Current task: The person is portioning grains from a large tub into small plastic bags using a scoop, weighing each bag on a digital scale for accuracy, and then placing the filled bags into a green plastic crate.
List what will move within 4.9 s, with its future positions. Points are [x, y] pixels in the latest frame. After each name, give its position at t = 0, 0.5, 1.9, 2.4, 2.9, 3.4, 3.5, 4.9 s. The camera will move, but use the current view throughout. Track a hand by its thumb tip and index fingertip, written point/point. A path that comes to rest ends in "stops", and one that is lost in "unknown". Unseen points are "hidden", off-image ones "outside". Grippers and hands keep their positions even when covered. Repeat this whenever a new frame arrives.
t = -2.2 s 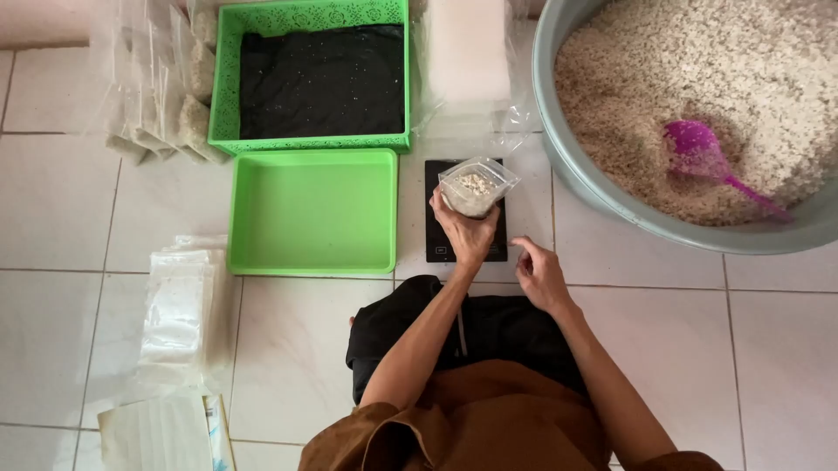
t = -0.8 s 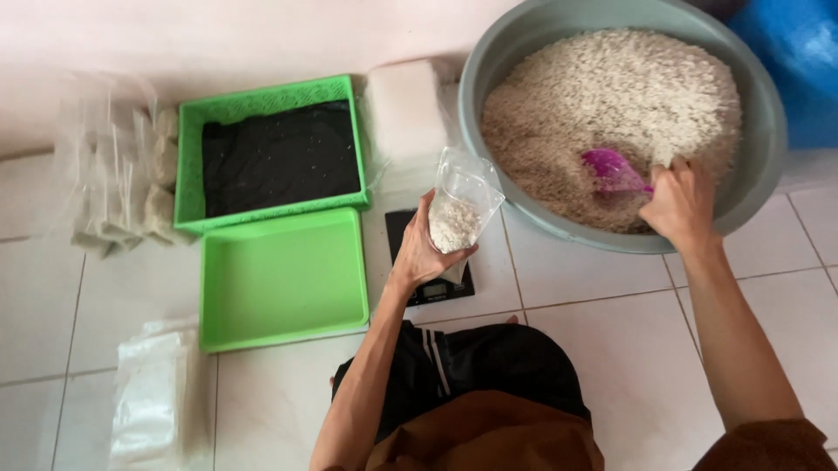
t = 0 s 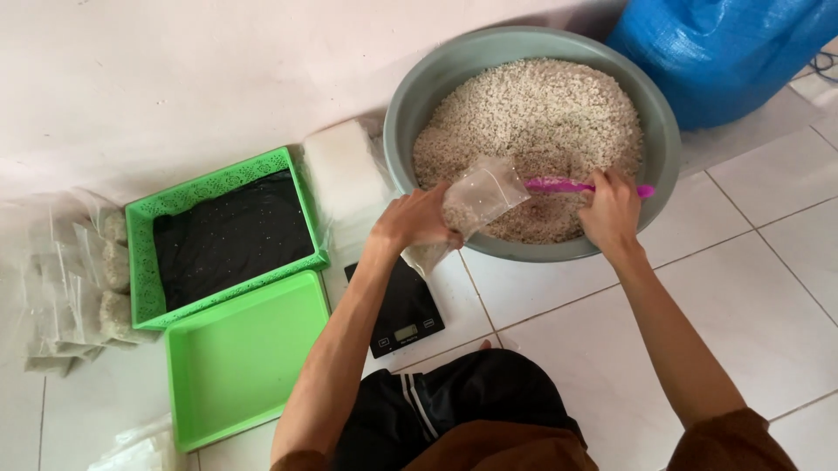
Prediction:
magenta plastic scoop: [574, 187] [571, 187] [551, 193] [549, 194] [553, 198] [535, 212] stops
small clear zip bag of grains: [477, 200] [481, 201] [495, 200] [495, 200] [477, 197] [393, 268] [387, 275] [361, 294]
left hand: [466, 248]/[449, 202] [465, 238]/[454, 194] [474, 233]/[469, 199] [478, 230]/[474, 195] [468, 244]/[451, 195] [413, 284]/[362, 260] [409, 287]/[358, 272] [366, 334]/[338, 295]
right hand: [581, 191]/[591, 190] [578, 194]/[588, 190] [578, 197]/[584, 201] [574, 200]/[581, 201] [575, 203]/[582, 207] [537, 212]/[533, 207] [441, 283]/[441, 250] [393, 293]/[381, 278]

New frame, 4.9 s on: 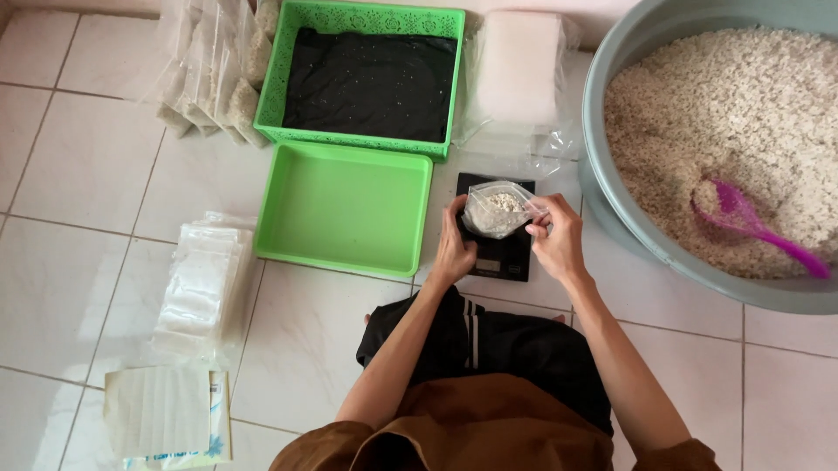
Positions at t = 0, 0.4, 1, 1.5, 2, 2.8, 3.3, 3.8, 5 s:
magenta plastic scoop: [749, 222] [749, 222] [749, 222] [766, 204] [787, 199] [770, 209] [770, 191] [578, 176] [591, 183]
small clear zip bag of grains: [498, 211] [500, 208] [507, 203] [507, 203] [520, 198] [515, 200] [518, 200] [513, 199] [507, 201]
left hand: [470, 247]/[464, 196] [457, 239]/[465, 199] [459, 232]/[460, 196] [478, 186]/[475, 170] [502, 195]/[511, 175] [493, 201]/[512, 175] [501, 201]/[519, 173] [505, 202]/[518, 171] [491, 178]/[474, 152]
right hand: [525, 225]/[525, 204] [527, 229]/[530, 201] [715, 222]/[707, 197] [805, 240]/[803, 225] [828, 242]/[820, 218] [813, 236]/[806, 233] [797, 225]/[806, 221] [628, 194]/[623, 192] [621, 211]/[627, 212]

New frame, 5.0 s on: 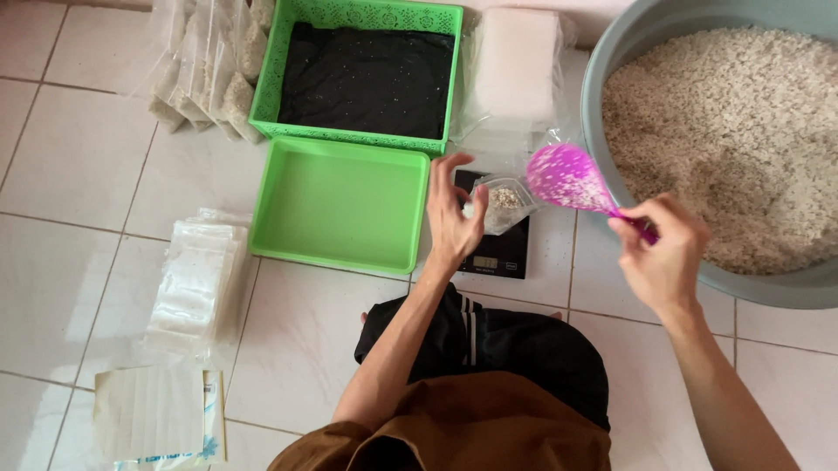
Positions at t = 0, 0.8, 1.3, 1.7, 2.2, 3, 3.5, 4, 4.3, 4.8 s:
magenta plastic scoop: [585, 187] [716, 217] [709, 221] stops
left hand: [486, 183]/[469, 156] [480, 202]/[493, 181] [475, 191]/[487, 177] [482, 196]/[488, 176] [472, 196]/[484, 180] [490, 198]/[493, 170] [503, 212]/[504, 174] [505, 207]/[514, 175] [492, 211]/[493, 197] [487, 202]/[482, 202]
right hand: [616, 215]/[621, 216] [759, 249]/[756, 236] [532, 208]/[530, 206] [533, 204]/[533, 203] [531, 200]/[532, 209] [523, 198]/[522, 207] [515, 205]/[521, 209] [511, 195]/[513, 207] [517, 200]/[520, 207] [526, 197]/[525, 206]

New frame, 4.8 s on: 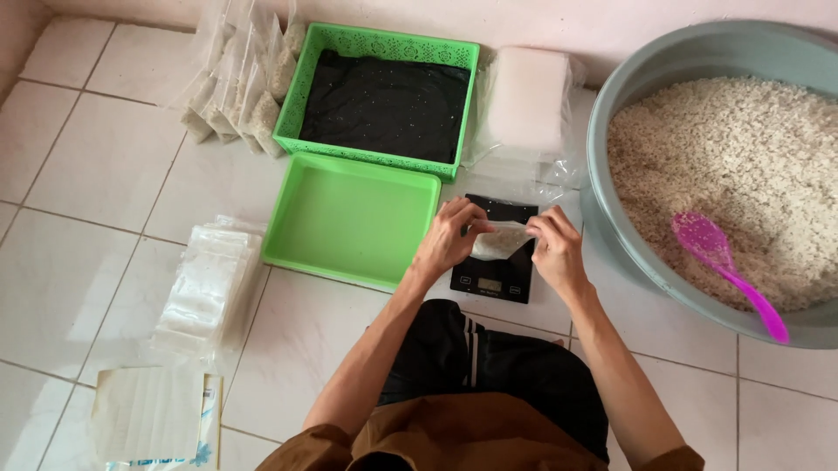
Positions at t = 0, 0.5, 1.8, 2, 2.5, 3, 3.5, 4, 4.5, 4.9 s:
small clear zip bag of grains: [500, 241] [492, 240] [409, 27] [409, 39] [417, 35] [440, 42] stops
left hand: [492, 225]/[487, 224] [496, 215]/[489, 219] [469, 258]/[475, 255] [465, 261]/[471, 257] [447, 249]/[451, 246] [452, 252]/[456, 249] [468, 250]/[470, 218] [517, 145]/[522, 110] [506, 184]/[513, 177] [506, 275]/[501, 272]
right hand: [530, 222]/[528, 231] [523, 228]/[535, 211] [441, 17]/[437, 26] [437, 17]/[435, 34] [437, 30]/[442, 19] [450, 59]/[457, 27] [450, 134]/[450, 121] [520, 281]/[517, 276] [517, 271]/[518, 268] [515, 271]/[516, 268]

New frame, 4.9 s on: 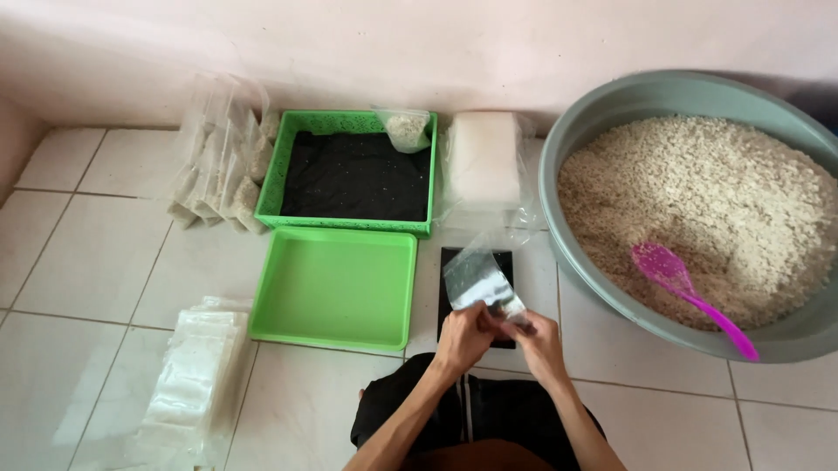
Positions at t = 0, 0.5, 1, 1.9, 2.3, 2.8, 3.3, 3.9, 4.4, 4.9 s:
magenta plastic scoop: [683, 289] [683, 289] [683, 289] [683, 289] [683, 289] [683, 289] [683, 289] [730, 285] [698, 275] [684, 274]
small clear zip bag: [481, 283] [477, 292] [521, 312] [512, 315] [506, 306] [521, 311] [500, 297] [510, 290] [565, 271] [641, 233]
left hand: [491, 330]/[486, 328] [501, 335]/[496, 329] [524, 373]/[516, 310] [529, 334]/[518, 285] [522, 317]/[507, 280] [523, 333]/[523, 288] [520, 321]/[501, 270] [524, 320]/[508, 261] [572, 306]/[571, 238] [626, 275]/[659, 202]
right hand: [499, 325]/[500, 322] [509, 341]/[514, 340] [521, 335]/[533, 347] [538, 313]/[546, 327] [494, 345]/[488, 318] [544, 359]/[512, 326] [667, 285]/[679, 265] [762, 314]/[773, 311] [731, 293]/[718, 277] [746, 294]/[731, 295]

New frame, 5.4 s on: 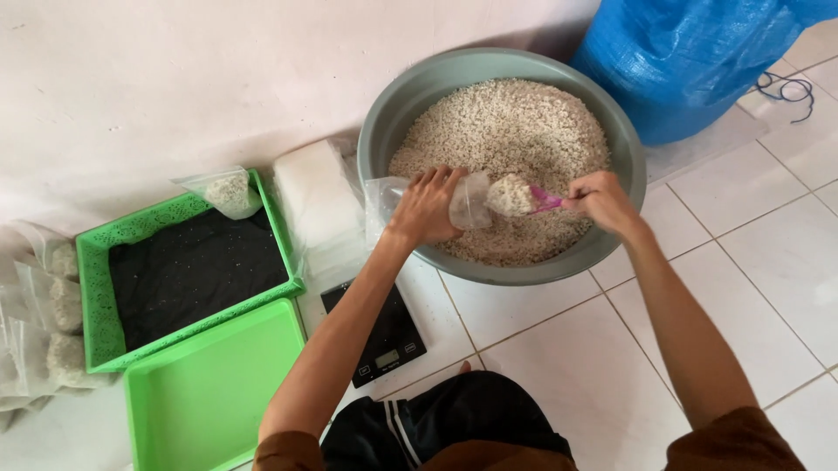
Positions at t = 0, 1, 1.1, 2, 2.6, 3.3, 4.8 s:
magenta plastic scoop: [534, 199] [538, 161] [552, 157] [513, 213] [537, 189] [512, 191] [504, 230]
small clear zip bag: [458, 201] [495, 180] [483, 178] [473, 185] [475, 189] [489, 193] [482, 186]
left hand: [458, 230]/[467, 172] [499, 212]/[488, 153] [492, 208]/[468, 151] [488, 212]/[463, 151] [489, 217]/[469, 154] [491, 229]/[478, 166] [493, 217]/[472, 157]
right hand: [566, 205]/[578, 211] [573, 174]/[593, 170] [616, 164]/[615, 164] [541, 214]/[547, 220] [571, 194]/[592, 203] [558, 169]/[568, 184] [536, 223]/[542, 229]

